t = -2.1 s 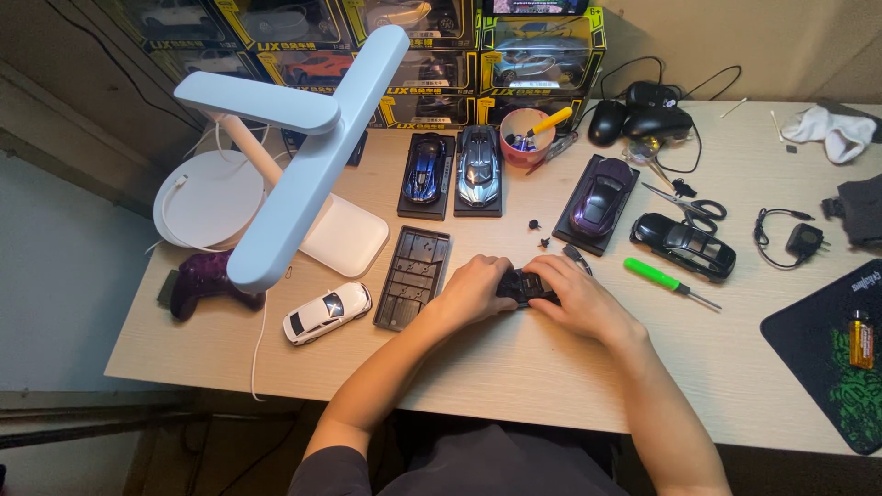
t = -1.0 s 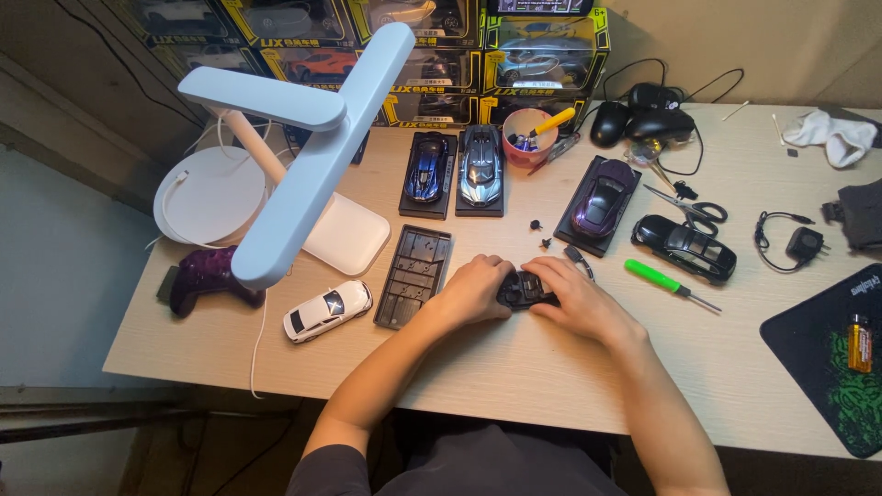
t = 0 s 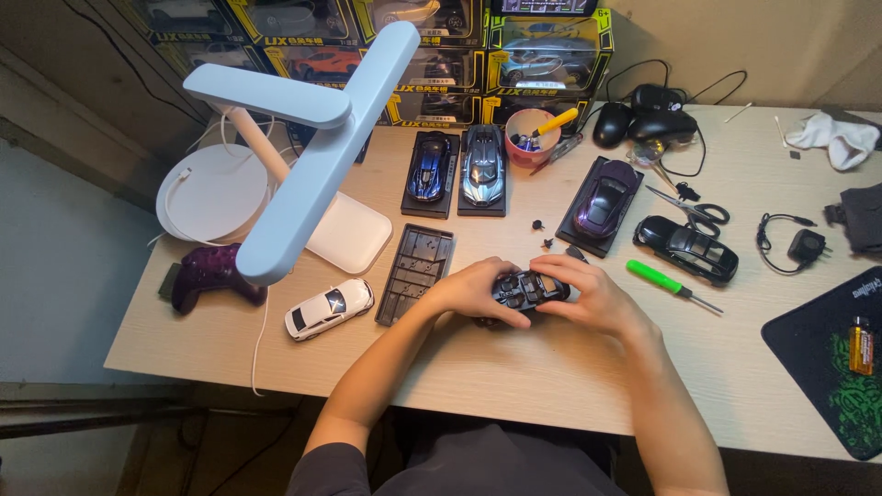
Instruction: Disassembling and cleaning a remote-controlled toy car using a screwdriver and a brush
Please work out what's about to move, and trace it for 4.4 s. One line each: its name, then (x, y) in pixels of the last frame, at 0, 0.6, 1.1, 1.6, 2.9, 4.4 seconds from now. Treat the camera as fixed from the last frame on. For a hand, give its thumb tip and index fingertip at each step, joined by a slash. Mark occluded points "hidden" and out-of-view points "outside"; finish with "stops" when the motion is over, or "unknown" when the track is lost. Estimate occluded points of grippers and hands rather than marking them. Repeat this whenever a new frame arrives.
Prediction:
black toy car chassis: (525, 291) (531, 269) (546, 188) (542, 194) (556, 206) (557, 198)
left hand: (525, 328)/(519, 276) (522, 265)/(530, 254) (533, 191)/(533, 169) (529, 198)/(527, 177) (531, 202)/(546, 178) (533, 204)/(541, 168)
right hand: (536, 306)/(530, 268) (559, 284)/(563, 222) (564, 194)/(563, 163) (553, 195)/(544, 176) (578, 192)/(573, 189) (581, 181)/(574, 176)

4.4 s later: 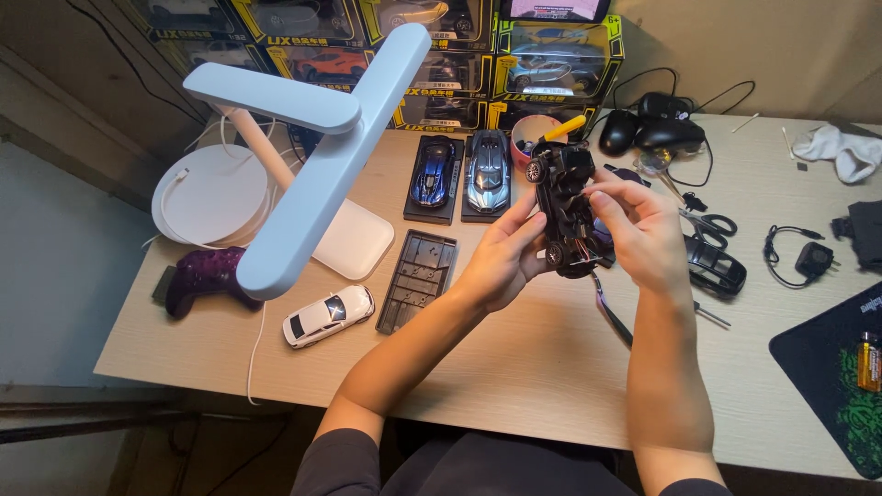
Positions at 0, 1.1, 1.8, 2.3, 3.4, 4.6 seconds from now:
left hand: (544, 216)/(552, 180) (552, 222)/(559, 183) (553, 224)/(557, 191) (545, 216)/(549, 203) (562, 228)/(556, 197) (549, 226)/(554, 192)
right hand: (593, 193)/(587, 188) (600, 187)/(591, 182) (588, 206)/(585, 193) (568, 216)/(561, 189) (569, 231)/(557, 202) (570, 224)/(555, 197)

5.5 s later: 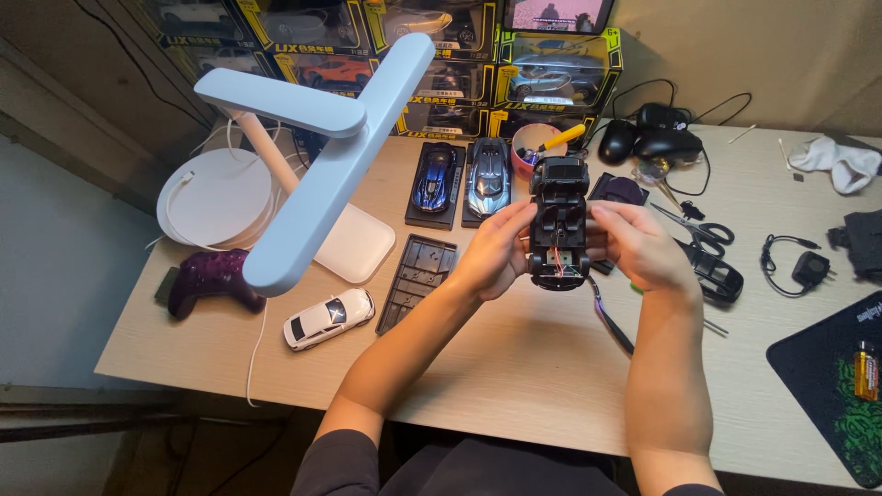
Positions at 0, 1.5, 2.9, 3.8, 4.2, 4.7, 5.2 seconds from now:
black toy car chassis: (560, 223) (554, 224) (555, 215) (533, 208) (532, 208) (568, 229) (561, 237)
left hand: (535, 209)/(550, 202) (528, 205)/(541, 205) (548, 222)/(535, 212) (544, 222)/(525, 198) (550, 229)/(523, 193) (554, 244)/(523, 224) (555, 244)/(536, 229)
right hand: (594, 212)/(568, 208) (579, 204)/(563, 217) (558, 243)/(570, 208) (552, 222)/(560, 221) (549, 218)/(559, 221) (591, 211)/(594, 223) (585, 227)/(588, 244)

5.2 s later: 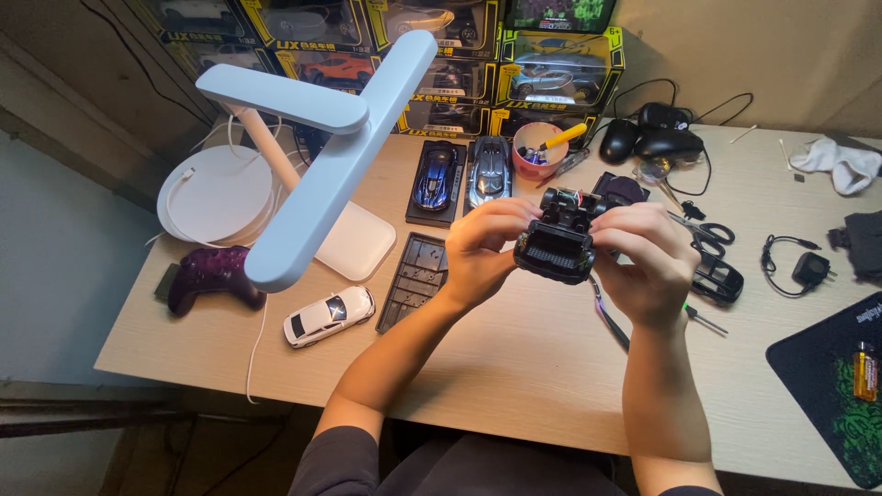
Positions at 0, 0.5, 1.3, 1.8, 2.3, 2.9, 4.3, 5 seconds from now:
black toy car chassis: (561, 236) (563, 242) (565, 239) (559, 242) (560, 255) (564, 249) (569, 236) (472, 177)
left hand: (555, 243)/(536, 228) (553, 243)/(538, 228) (552, 244)/(534, 232) (550, 244)/(533, 239) (547, 256)/(532, 260) (543, 251)/(545, 250) (522, 208)/(553, 212) (449, 177)/(468, 162)
right hand: (585, 225)/(587, 242) (583, 228)/(592, 235) (585, 229)/(591, 243) (586, 228)/(591, 248) (585, 237)/(592, 259) (586, 243)/(592, 264) (603, 260)/(605, 259) (705, 228)/(720, 238)

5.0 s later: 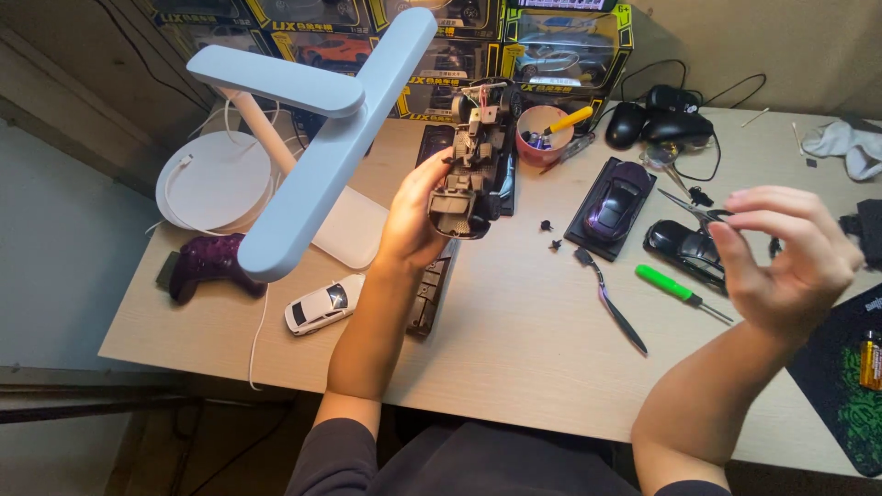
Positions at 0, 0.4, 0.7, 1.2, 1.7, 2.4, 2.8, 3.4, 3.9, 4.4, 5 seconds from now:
black toy car chassis: (473, 158) (529, 255) (530, 311) (531, 314) (527, 319) (517, 317) stops
left hand: (450, 161)/(469, 145) (501, 234)/(512, 251) (504, 287)/(507, 287) (498, 286)/(497, 284) (491, 287)/(484, 298) (406, 250)/(423, 246) (418, 239)/(430, 242) (421, 240)/(431, 243) (416, 242)/(432, 240) (415, 240)/(431, 235) (440, 252)/(460, 247)
right hand: (716, 212)/(731, 222) (766, 248)/(780, 260) (760, 259)/(768, 267) (736, 267)/(740, 272) (713, 278)/(719, 282) (692, 282)/(697, 280) (681, 284)/(690, 279) (670, 288)/(676, 280) (669, 291)/(676, 282) stops

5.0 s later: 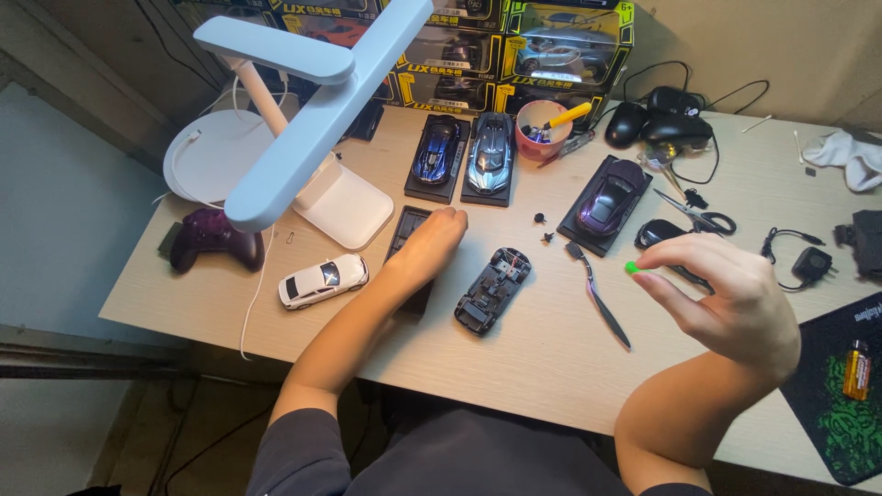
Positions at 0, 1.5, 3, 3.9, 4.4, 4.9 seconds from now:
black toy car body shell: (668, 241) (668, 241) (708, 239) (501, 139) (502, 145) (523, 172)
purple toothbrush: (594, 292) (594, 292) (594, 292) (588, 279) (613, 268) (585, 210)
left hand: (433, 237)/(453, 234) (414, 221)/(422, 219) (558, 277)/(544, 251) (493, 131)/(523, 137) (473, 99)/(523, 144) (521, 152)/(543, 158)
right hand: (637, 276)/(646, 267) (629, 281)/(636, 268) (709, 266)/(731, 230) (574, 294)/(586, 273) (604, 272)/(614, 247) (586, 232)/(578, 204)

